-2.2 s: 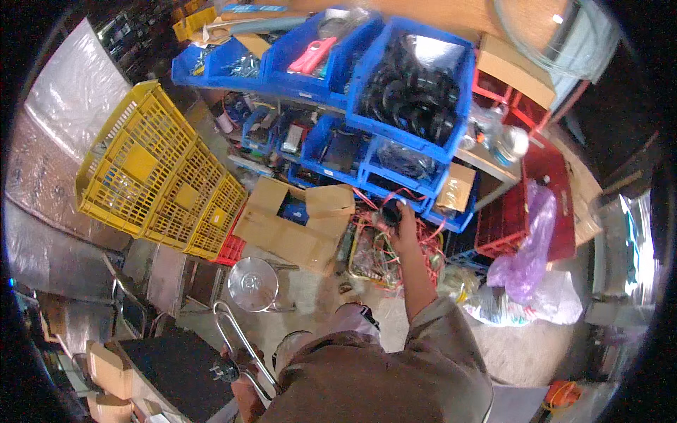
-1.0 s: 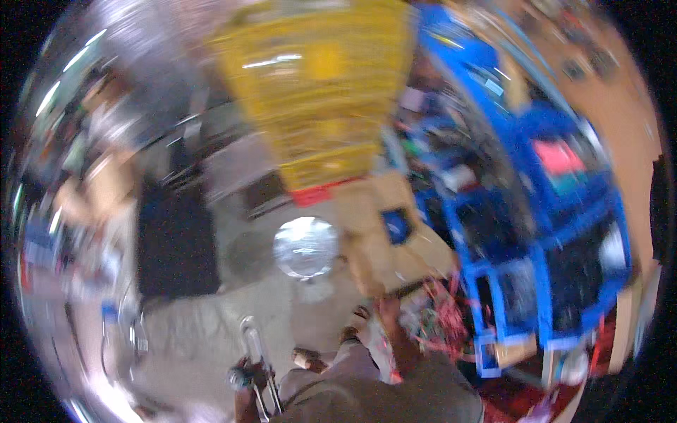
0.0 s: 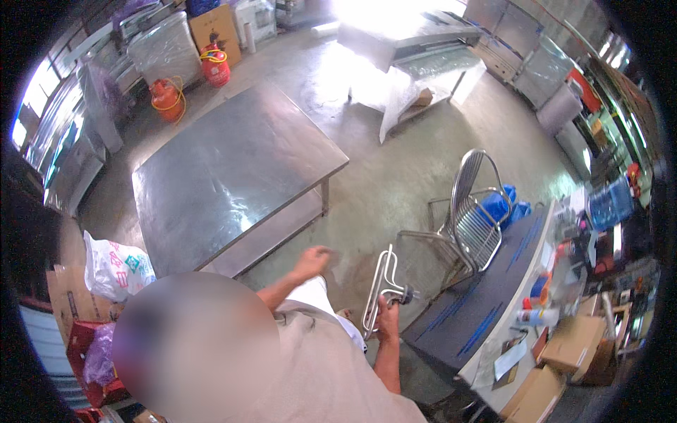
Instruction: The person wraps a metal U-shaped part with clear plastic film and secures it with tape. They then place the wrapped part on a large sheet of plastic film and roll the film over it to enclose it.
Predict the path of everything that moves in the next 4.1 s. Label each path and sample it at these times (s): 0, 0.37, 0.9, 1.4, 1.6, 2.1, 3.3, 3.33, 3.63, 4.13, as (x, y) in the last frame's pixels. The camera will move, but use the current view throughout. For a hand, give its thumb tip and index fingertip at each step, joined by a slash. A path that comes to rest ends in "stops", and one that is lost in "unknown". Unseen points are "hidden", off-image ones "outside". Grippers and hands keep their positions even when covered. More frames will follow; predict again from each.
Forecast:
U-shaped metal heating element with black base: (383, 291) (338, 204) (274, 165) (272, 158) stops
small clear bag of screws: hidden (258, 202) (227, 201) (224, 198) stops
left hand: (328, 259)/(330, 256) (257, 205)/(254, 202) (233, 200)/(223, 200) (293, 136)/(276, 135) (381, 111)/(362, 101) (348, 76)/(350, 81) (284, 19)/(286, 24) (283, 19)/(286, 24) (285, 15)/(288, 18) (266, 15)/(266, 19)
right hand: (380, 296)/(382, 296) (333, 219)/(342, 214) (278, 179)/(290, 173) (328, 152)/(323, 166) (370, 108)/(350, 124) (354, 87)/(351, 81) (327, 61)/(327, 65) (328, 60)/(327, 64) (328, 58)/(326, 60) (285, 22)/(287, 25)

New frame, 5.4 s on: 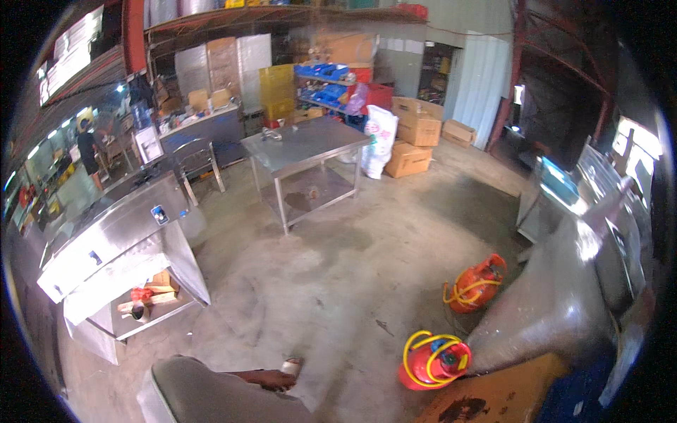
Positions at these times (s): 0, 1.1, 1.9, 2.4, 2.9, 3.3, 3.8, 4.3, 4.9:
U-shaped metal heating element with black base: (272, 135) (272, 135) (272, 135) (272, 135) (272, 135) (273, 138) (289, 137) (292, 138) (293, 128)
roll of clear plastic film: hidden (312, 164) (327, 149) (328, 152) (324, 146) (320, 141) stops
left hand: (296, 382)/(294, 384) (314, 156)/(305, 155) (320, 135)/(319, 146) (325, 142)/(317, 149) (327, 146)/(315, 145) (320, 143)/(310, 147) (290, 136)/(279, 143) (282, 148)/(286, 148) (286, 140)/(292, 135)
right hand: (402, 400)/(408, 402) (335, 160)/(332, 166) (329, 139)/(336, 139) (324, 141)/(335, 144) (286, 138)/(289, 139) (280, 146)/(282, 147) (299, 145)/(299, 150) (292, 131)/(294, 127) (297, 129)/(296, 130)

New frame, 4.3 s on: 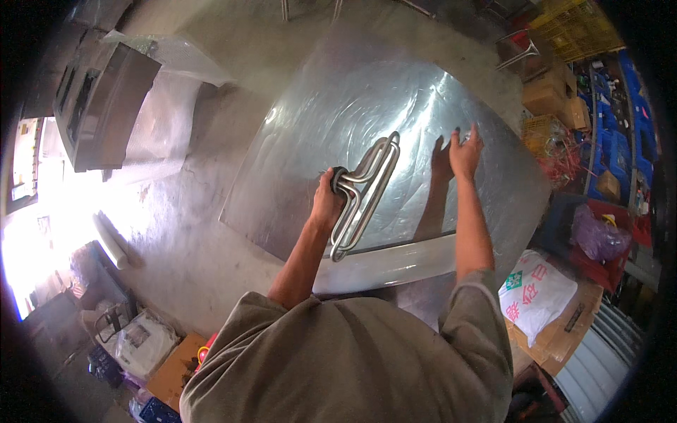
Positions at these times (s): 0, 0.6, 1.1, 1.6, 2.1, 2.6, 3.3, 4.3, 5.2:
U-shaped metal heating element with black base: (363, 192) (374, 202) (385, 221) (388, 239) (375, 216) (367, 193) (304, 246) (127, 183) outside
small clear bag of screws: (459, 150) (451, 162) (404, 220) (450, 235) (392, 236) (379, 209) (400, 229) (240, 180) outside
left hand: (329, 170)/(345, 174) (342, 181)/(375, 187) (353, 196)/(377, 205) (350, 200)/(384, 200) (386, 231)/(375, 194) (385, 217)/(370, 180) (325, 249)/(293, 224) (144, 200)/(131, 172) outside
right hand: (454, 131)/(474, 126) (452, 155)/(455, 146) (392, 216)/(396, 206) (458, 230)/(459, 223) (401, 243)/(412, 233) (382, 213)/(386, 203) (392, 228)/(395, 216) (242, 174)/(246, 171) outside

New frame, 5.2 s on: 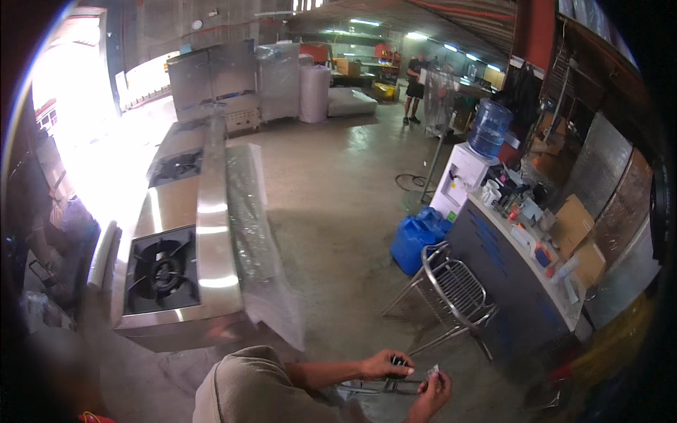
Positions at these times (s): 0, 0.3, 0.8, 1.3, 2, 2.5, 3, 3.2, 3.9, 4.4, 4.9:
U-shaped metal heating element with black base: (387, 381) (442, 325) (456, 304) (469, 351) outside outside outside outside outside outside outside
orange and blue tape dispenser: (544, 255) (544, 255) (544, 255) (544, 249) (472, 353) outside outside outside outside outside outside
small clear bag of screws: (433, 372) (455, 307) hidden hidden hidden outside hidden hidden hidden outside outside
left hand: (410, 372)/(412, 368) (453, 312)/(450, 314) (446, 291)/(445, 296) (465, 344)/(462, 348) outside outside outside outside outside outside outside
right hand: (431, 374)/(434, 371) (463, 306)/(457, 305) (529, 254)/(533, 253) (537, 257)/(543, 253) (473, 358)/(473, 346) outside outside outside outside outside outside

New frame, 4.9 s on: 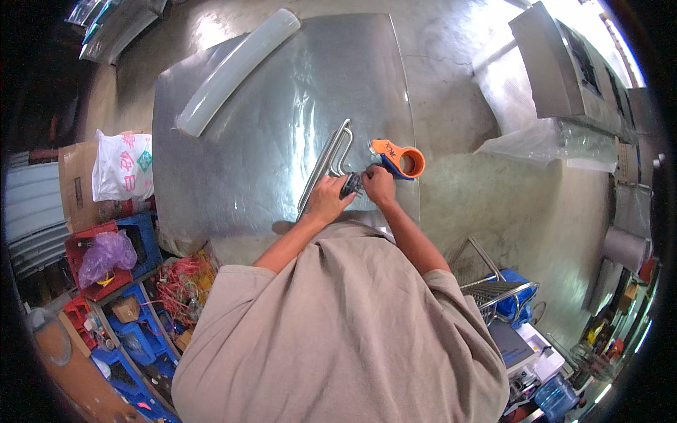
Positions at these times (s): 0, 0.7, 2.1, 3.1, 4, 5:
U-shaped metal heating element with black base: (330, 167) (341, 175) (342, 174) (338, 172) (323, 181) (330, 181)
orange and blue tape dispenser: (398, 160) (398, 160) (398, 160) (401, 156) (389, 199) (380, 230)
small clear bag of screws: (361, 182) (345, 182) (347, 187) (349, 194) hidden hidden
left hand: (354, 195)/(347, 178) (334, 186)/(340, 179) (334, 186)/(340, 176) (341, 190)/(344, 179) (348, 208)/(348, 190) (358, 226)/(358, 223)
right hand: (363, 173)/(367, 172) (353, 183)/(353, 181) (350, 197)/(355, 183) (392, 167)/(408, 159) (395, 217)/(395, 204) (394, 247)/(392, 235)

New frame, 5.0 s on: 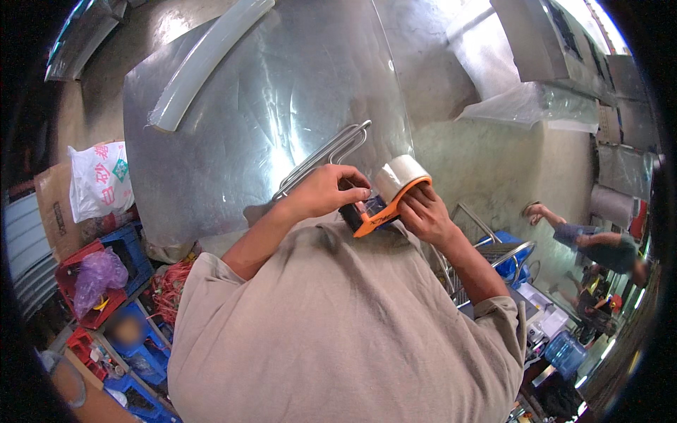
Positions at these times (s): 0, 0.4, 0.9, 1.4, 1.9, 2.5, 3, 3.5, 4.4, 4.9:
orange and blue tape dispenser: (386, 197) (385, 191) (377, 194) (377, 194) (374, 205) (376, 209) (386, 212) (385, 210) (383, 211) (379, 206)
left hand: (365, 194)/(363, 191) (363, 188)/(364, 185) (355, 171)/(353, 171) (355, 195)/(356, 200) (351, 212)/(346, 214) (352, 220)/(346, 219) (367, 256)/(356, 228) (366, 248)/(358, 228) (355, 224)/(346, 222) (349, 207)/(346, 209)
right hand: (402, 213)/(399, 201) (398, 209)/(396, 196) (394, 212)/(390, 198) (393, 213)/(390, 201) (391, 221)/(385, 208) (389, 228)/(386, 216) (398, 240)/(394, 225) (394, 237)/(391, 222) (396, 234)/(394, 220) (395, 225)/(392, 214)

